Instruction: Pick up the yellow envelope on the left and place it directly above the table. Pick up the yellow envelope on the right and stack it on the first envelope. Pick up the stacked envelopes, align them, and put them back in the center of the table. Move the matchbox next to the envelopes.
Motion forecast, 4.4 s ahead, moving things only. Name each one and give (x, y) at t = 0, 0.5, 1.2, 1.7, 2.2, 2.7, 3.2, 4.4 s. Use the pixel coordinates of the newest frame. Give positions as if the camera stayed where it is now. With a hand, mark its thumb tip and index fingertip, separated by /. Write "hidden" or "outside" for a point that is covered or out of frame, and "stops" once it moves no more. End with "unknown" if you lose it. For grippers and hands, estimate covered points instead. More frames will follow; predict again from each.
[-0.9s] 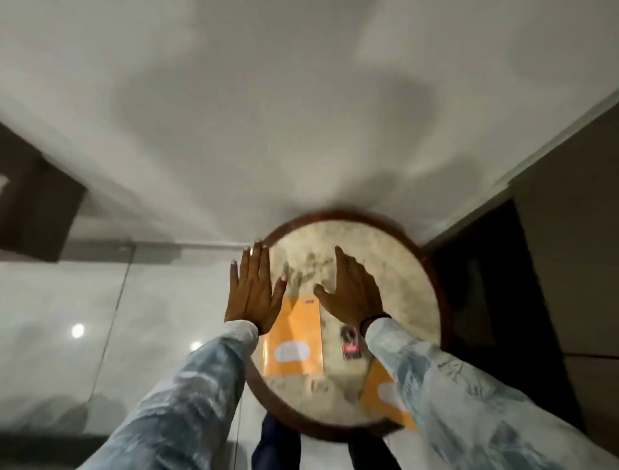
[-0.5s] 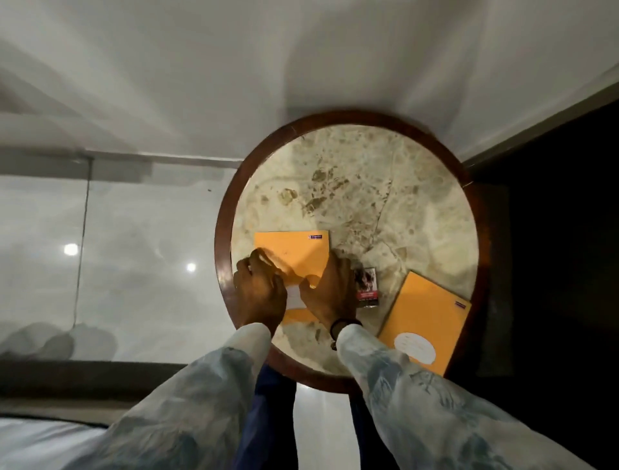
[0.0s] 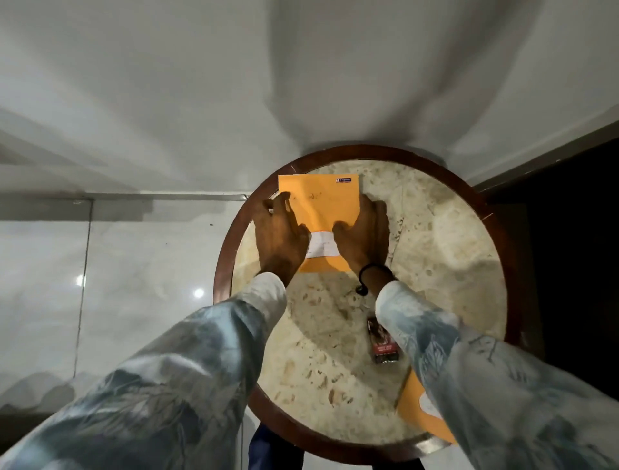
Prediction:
yellow envelope with white label: (320, 223) (321, 224) (321, 224) (327, 218) (334, 212) (341, 204) hidden hidden
yellow envelope with white label: (452, 388) (452, 384) (460, 351) (328, 226) (323, 226) (340, 217) (320, 226) (321, 221)
small red and black matchbox: (382, 339) (382, 339) (382, 339) (382, 339) (382, 339) (382, 339) (382, 339) (410, 205)
left hand: (303, 229)/(285, 198) (408, 359)/(401, 332) (428, 353)/(431, 345) (306, 232)/(297, 239) (300, 232)/(296, 219) (305, 227)/(295, 219) (298, 232)/(287, 233) (338, 228)/(320, 196)
right hand: (339, 226)/(357, 201) (451, 354)/(473, 337) (476, 369)/(484, 364) (356, 231)/(360, 231) (347, 223)/(353, 225) (358, 227)/(375, 214) (342, 217)/(355, 228) (397, 214)/(422, 193)

